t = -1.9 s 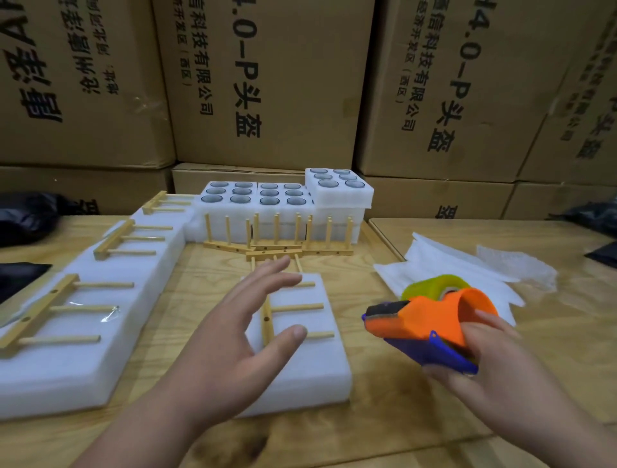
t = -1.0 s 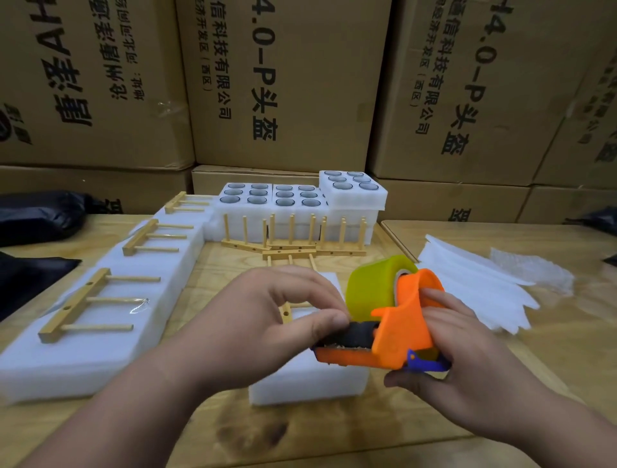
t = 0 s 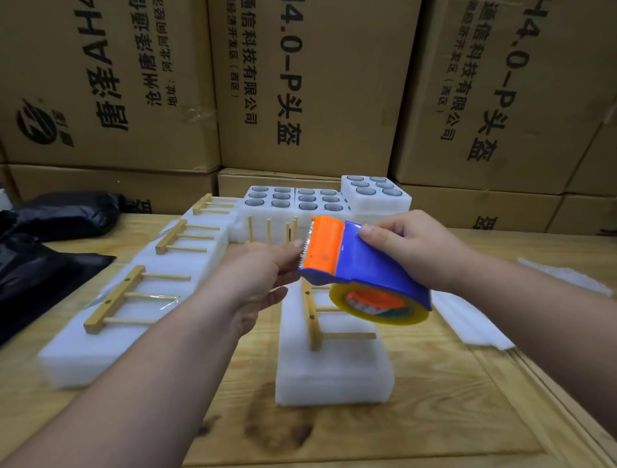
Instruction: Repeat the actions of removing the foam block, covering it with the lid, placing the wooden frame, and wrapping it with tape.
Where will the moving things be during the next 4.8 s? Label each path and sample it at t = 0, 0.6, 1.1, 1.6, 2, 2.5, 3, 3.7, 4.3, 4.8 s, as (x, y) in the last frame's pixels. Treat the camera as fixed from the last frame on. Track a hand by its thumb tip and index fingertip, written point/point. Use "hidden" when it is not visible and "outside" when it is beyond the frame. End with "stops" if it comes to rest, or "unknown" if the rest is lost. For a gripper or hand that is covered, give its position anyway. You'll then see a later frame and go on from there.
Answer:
orange and blue tape dispenser: (364, 270) (379, 257) (393, 261) (423, 263) (436, 248) (430, 250) (426, 258) (434, 269) (433, 275) (438, 294)
left hand: (306, 242)/(310, 257) (324, 240)/(326, 247) (320, 232)/(316, 239) (268, 237)/(266, 242) (235, 277)/(234, 281) (257, 303)/(255, 305) (267, 321)/(266, 329) (278, 333)/(271, 331) (307, 283)/(306, 291) (377, 329)/(338, 277)
right hand: (361, 229)/(385, 258) (375, 217)/(391, 244) (395, 224)/(407, 254) (421, 231)/(425, 253) (407, 208)/(421, 229) (399, 219)/(415, 234) (394, 228)/(416, 242) (402, 240)/(427, 254) (404, 245)/(429, 258) (408, 260)/(436, 275)

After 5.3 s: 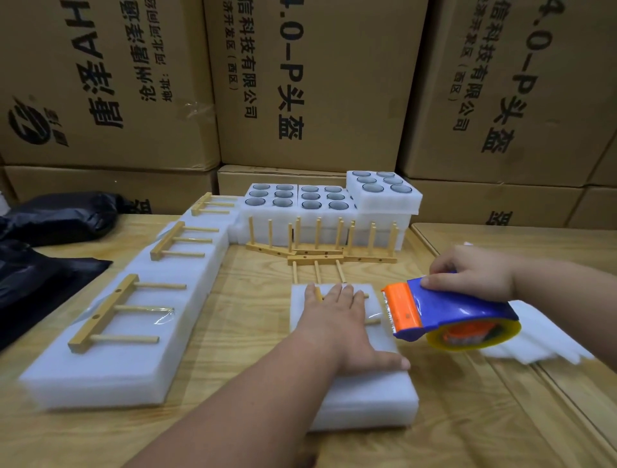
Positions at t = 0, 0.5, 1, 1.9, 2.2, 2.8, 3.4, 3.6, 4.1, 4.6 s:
orange and blue tape dispenser: (450, 313) (462, 311) (487, 307) (441, 317) (410, 322) (401, 320) (423, 317) (440, 335) stops
left hand: (406, 360)/(361, 287) (405, 359)/(361, 288) (405, 359)/(360, 288) (406, 357)/(361, 287) (410, 356)/(362, 289) (408, 357)/(361, 288) (406, 357)/(361, 289) (408, 357)/(361, 287) (411, 356)/(361, 289) (411, 344)/(386, 280)
right hand: (418, 278)/(453, 292) (429, 278)/(453, 294) (444, 276)/(478, 292) (384, 297)/(413, 285) (380, 279)/(387, 283) (398, 281)/(399, 288) (422, 290)/(442, 289) (433, 281)/(428, 262) (410, 328)/(378, 310) (410, 328)/(378, 311)

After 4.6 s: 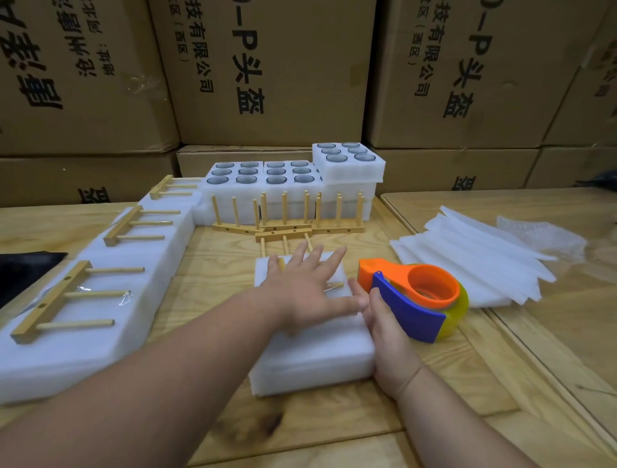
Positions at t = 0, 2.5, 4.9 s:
white foam block with wooden frame on top: (310, 340) hidden (168, 178)
white foam block holding six glass cups: (348, 161) (348, 161) (303, 210)

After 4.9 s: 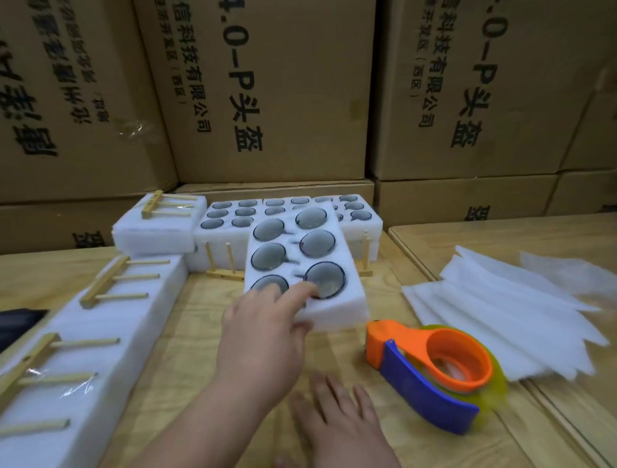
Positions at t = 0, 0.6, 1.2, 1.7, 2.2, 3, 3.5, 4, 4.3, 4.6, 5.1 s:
white foam block holding six glass cups: (301, 262) (268, 429) outside stops
thin white foam lid sheet: (521, 283) (521, 283) (521, 283) (521, 283) (500, 278) (492, 264) (262, 353) (267, 388) (283, 325) (300, 393) (294, 412)
left hand: (312, 320)/(318, 287) outside (218, 404)/(232, 380) (215, 399)/(231, 379) (214, 396)/(227, 376) (212, 399)/(228, 375) (213, 401)/(226, 377) (215, 399)/(226, 373) (215, 402)/(225, 383) (208, 394)/(222, 365) (203, 400)/(224, 353)
right hand: (283, 460)/(281, 421) (349, 410)/(332, 377) (392, 375)/(371, 369) (489, 284)/(529, 271) (472, 281)/(515, 278) (514, 271)/(517, 277) (355, 394)/(329, 363) (346, 418)/(321, 391) (349, 235)/(334, 231) (321, 303)/(317, 308) (320, 323)/(321, 315)

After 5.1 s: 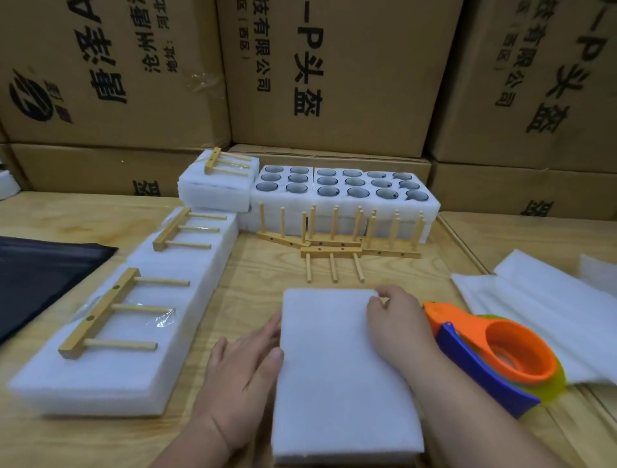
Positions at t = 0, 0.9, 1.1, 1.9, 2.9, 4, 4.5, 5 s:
orange and blue tape dispenser: (496, 359) (496, 359) (496, 359) (496, 359) (496, 359) (496, 359) (476, 346) (490, 306)
wooden frame with three pegs: (332, 256) (332, 256) (332, 256) (324, 253) (331, 248) (346, 349) stops
left hand: (276, 347)/(288, 308) (274, 342)/(289, 309) (263, 338)/(275, 319) (269, 355)/(275, 354) (264, 334)/(271, 310) (263, 337)/(272, 318) unknown
right hand: (375, 296)/(374, 288) (367, 295)/(372, 281) (359, 258)/(361, 245) (333, 250)/(322, 252) (382, 232)/(379, 253) (409, 338)/(419, 327) (465, 378)/(503, 379) (545, 315)/(485, 285)

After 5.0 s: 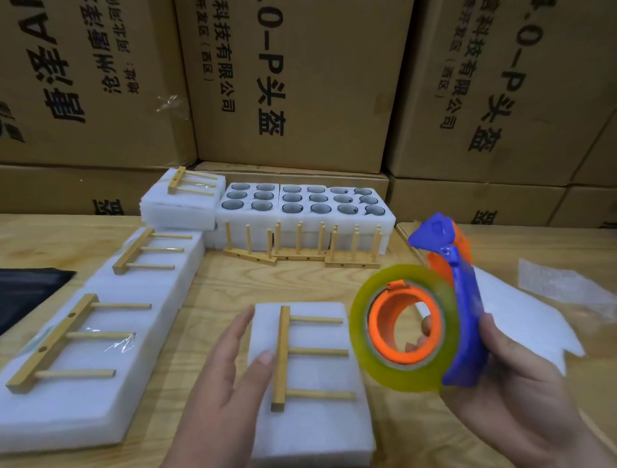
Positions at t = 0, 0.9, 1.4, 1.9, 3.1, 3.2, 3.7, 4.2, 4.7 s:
orange and blue tape dispenser: (424, 314) (407, 351) (385, 382) (370, 378) (368, 380) (372, 378) (388, 360) (377, 270) (391, 302)
left hand: (283, 348)/(261, 300) (314, 367)/(315, 261) (370, 325)/(379, 247) (350, 297)/(354, 298) (364, 297)/(356, 295) (365, 317)/(361, 304) (375, 289)/(362, 295) (332, 203)/(324, 218) (354, 250)/(350, 252)
right hand: (466, 319)/(420, 295) (391, 451)/(372, 358) outside/(353, 356) outside/(351, 375) (354, 454)/(344, 380) (358, 451)/(347, 377) (367, 440)/(365, 367) (381, 263)/(399, 294) (402, 319)/(413, 312)

